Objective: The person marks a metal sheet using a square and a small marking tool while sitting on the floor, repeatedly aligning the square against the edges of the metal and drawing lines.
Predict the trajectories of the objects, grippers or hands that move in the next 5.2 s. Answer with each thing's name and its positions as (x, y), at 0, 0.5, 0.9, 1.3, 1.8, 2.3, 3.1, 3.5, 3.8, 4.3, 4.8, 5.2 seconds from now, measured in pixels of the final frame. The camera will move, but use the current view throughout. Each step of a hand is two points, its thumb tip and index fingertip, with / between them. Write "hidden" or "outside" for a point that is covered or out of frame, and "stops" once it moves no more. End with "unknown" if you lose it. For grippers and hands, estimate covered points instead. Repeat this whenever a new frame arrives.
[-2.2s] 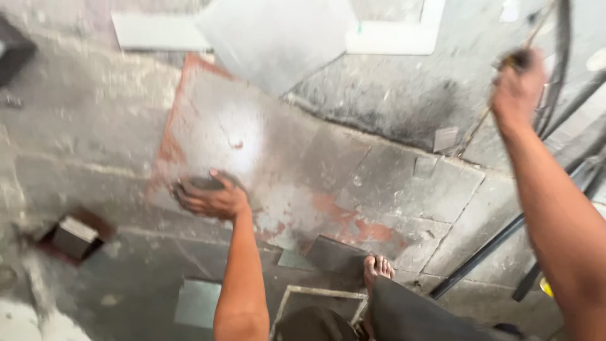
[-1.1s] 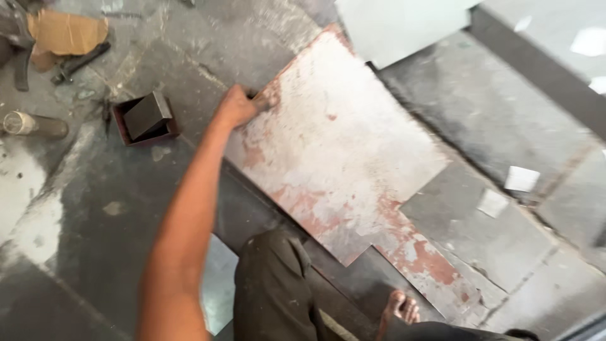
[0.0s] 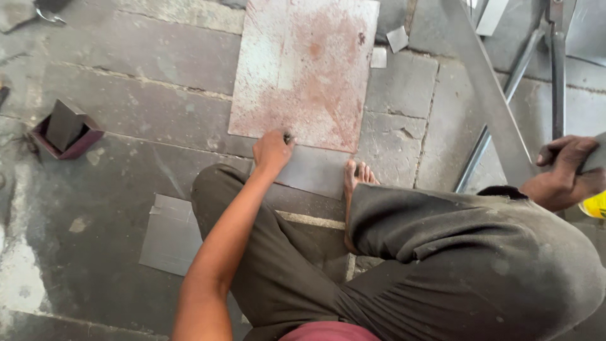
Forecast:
large rusty metal sheet: (305, 62) (299, 67) (305, 70) (315, 69) (300, 72) (281, 60) (257, 93) (259, 96) (268, 100) (266, 103) (272, 108) (290, 97)
L-shaped steel square: (483, 81) (432, 100) (468, 103) (471, 95) (434, 84) (416, 86) (336, 125) stops
small yellow marking tool: hidden hidden hidden hidden hidden hidden (348, 121) (349, 124) (360, 106) (369, 109) (377, 111) (384, 113)
left hand: (292, 141)/(286, 138) (306, 136)/(307, 141) (319, 129)/(316, 130) (323, 134)/(321, 131) (308, 147)/(306, 144) (266, 132)/(261, 133) (245, 173)/(243, 181) (240, 172)/(241, 176) (253, 155)/(261, 157) (265, 152)/(273, 157) (270, 154)/(275, 160) (283, 158)/(287, 162)
right hand: (585, 142)/(550, 157) (551, 142)/(525, 150) (561, 162)/(536, 163) (496, 155)/(485, 158) (436, 135)/(435, 138) (395, 170)/(390, 152) (328, 128)/(332, 126) (330, 130)/(331, 130) (341, 111)/(341, 109) (341, 103)/(342, 104) (354, 116)/(358, 120) (363, 112)/(364, 110)

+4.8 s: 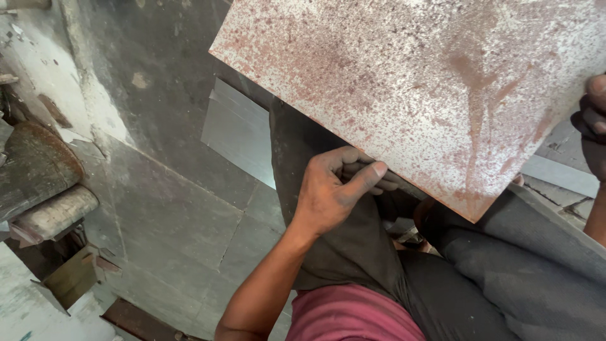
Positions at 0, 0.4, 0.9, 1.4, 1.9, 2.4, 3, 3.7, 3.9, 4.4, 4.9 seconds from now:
large rusty metal sheet: (426, 57) (487, 45) (539, 81) (518, 70) outside outside stops
L-shaped steel square: (559, 175) (559, 175) (559, 175) (559, 175) (559, 175) outside outside outside outside outside outside
left hand: (381, 165)/(384, 166) (400, 168)/(403, 167) (326, 208)/(322, 209) (303, 218)/(294, 201) (424, 106)/(413, 101) (520, 209)/(511, 177) (438, 90)/(464, 39) (438, 86)/(460, 61) (438, 83)/(459, 59) (441, 80)/(455, 59) (438, 75)/(454, 53)
right hand: (586, 86)/(589, 101) outside outside outside (561, 163)/(583, 141) (575, 235)/(602, 215) (601, 124)/outside (588, 112)/outside (579, 112)/(603, 66) (581, 106)/(599, 63) (588, 97)/(599, 59)

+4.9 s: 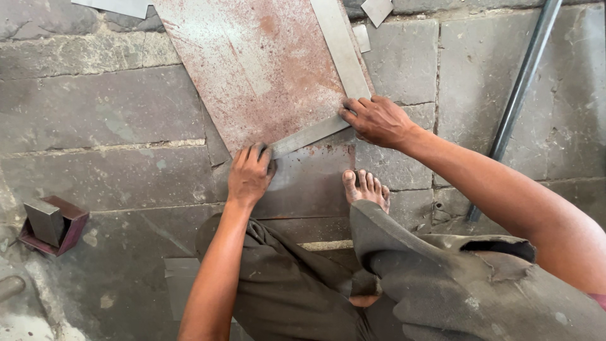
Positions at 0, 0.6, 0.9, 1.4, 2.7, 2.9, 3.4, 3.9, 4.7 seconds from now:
L-shaped steel square: (338, 40) (340, 43) (340, 43) (339, 52) (344, 59) (346, 61) (348, 61) (331, 30) (331, 30)
small yellow marking tool: hidden hidden hidden hidden hidden hidden hidden (384, 36) outside
left hand: (272, 160)/(270, 147) (274, 162)/(271, 147) (273, 161)/(271, 148) (274, 162)/(270, 149) (271, 164)/(269, 147) (269, 161)/(266, 146) (269, 160)/(268, 146) (312, 89)/(296, 54) (334, 41)/outside
right hand: (358, 126)/(343, 110) (359, 134)/(344, 113) (357, 134)/(342, 111) (356, 131)/(342, 112) (355, 128)/(344, 111) (352, 129)/(340, 109) (353, 127)/(341, 108) (384, 38)/(381, 23) outside

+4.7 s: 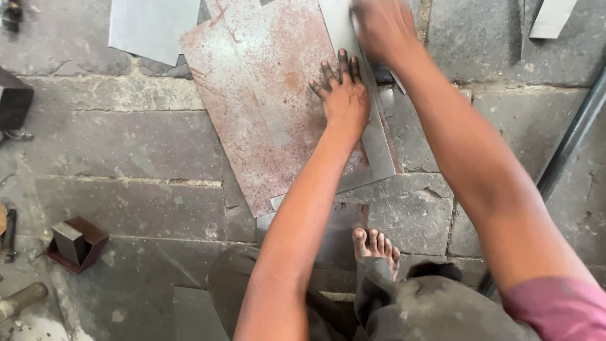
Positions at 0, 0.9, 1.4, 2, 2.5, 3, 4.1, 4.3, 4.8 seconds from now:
large rusty metal sheet: (284, 104) (284, 104) (284, 104) (284, 104) (284, 104) (280, 88) (313, 165) stops
L-shaped steel square: (360, 81) (351, 86) (318, 89) (417, 86) (355, 184) (249, 192) (382, 160) (397, 117) (402, 123)
small yellow marking tool: (355, 21) (392, 159) hidden hidden hidden hidden hidden hidden hidden
left hand: (356, 104)/(350, 61) (298, 207)/(284, 193) (301, 251)/(288, 230) (209, 265)/(233, 230) (258, 251)/(198, 223) (235, 290)/(208, 290) (253, 221)/(229, 181) (222, 223)/(269, 210) (309, 223)/(312, 199)
right hand: (366, 19)/(359, 16) (392, 158)/(379, 142) (364, 215)/(345, 191) (443, 208)/(440, 212) unknown

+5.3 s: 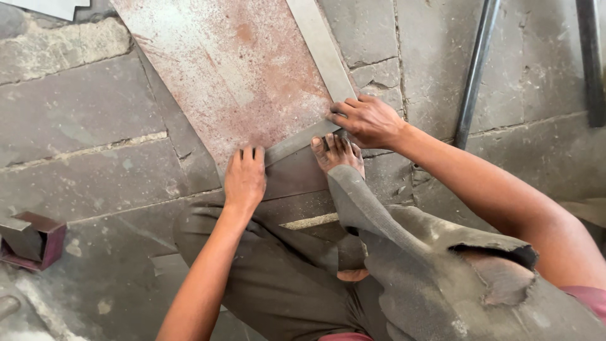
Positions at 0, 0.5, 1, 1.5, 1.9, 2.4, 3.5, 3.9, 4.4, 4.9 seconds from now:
L-shaped steel square: (321, 47) (328, 53) (327, 59) (320, 53) (329, 63) (324, 49) (317, 36) (317, 36) (314, 35) (314, 45)
left hand: (259, 172)/(259, 150) (257, 168)/(259, 151) (255, 169)/(256, 152) (255, 174)/(256, 154) (253, 169)/(255, 151) (255, 169)/(254, 149) (301, 32)/outside (311, 59)/(296, 20) (260, 168)/(259, 146) (249, 175)/(253, 156)

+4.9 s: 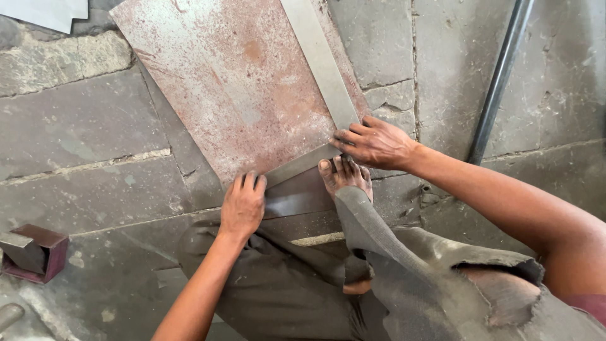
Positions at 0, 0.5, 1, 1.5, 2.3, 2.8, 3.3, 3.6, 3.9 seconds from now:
L-shaped steel square: (323, 64) (338, 76) (336, 80) (335, 77) (330, 69) (328, 41) stops
small yellow marking tool: hidden hidden hidden hidden hidden outside outside (381, 131) (350, 8)
left hand: (258, 196)/(261, 177) (258, 193)/(261, 177) (261, 190)/(261, 174) (264, 192)/(262, 176) (261, 193)/(261, 177) (327, 68)/(302, 7) (314, 46)/(309, 3) (319, 30)/outside (326, 51)/outside
right hand: (355, 155)/(335, 141) (361, 154)/(337, 134) (354, 153)/(336, 132) (357, 157)/(337, 137) (349, 160)/(335, 139) outside outside (389, 132)/(372, 116) (360, 13)/outside

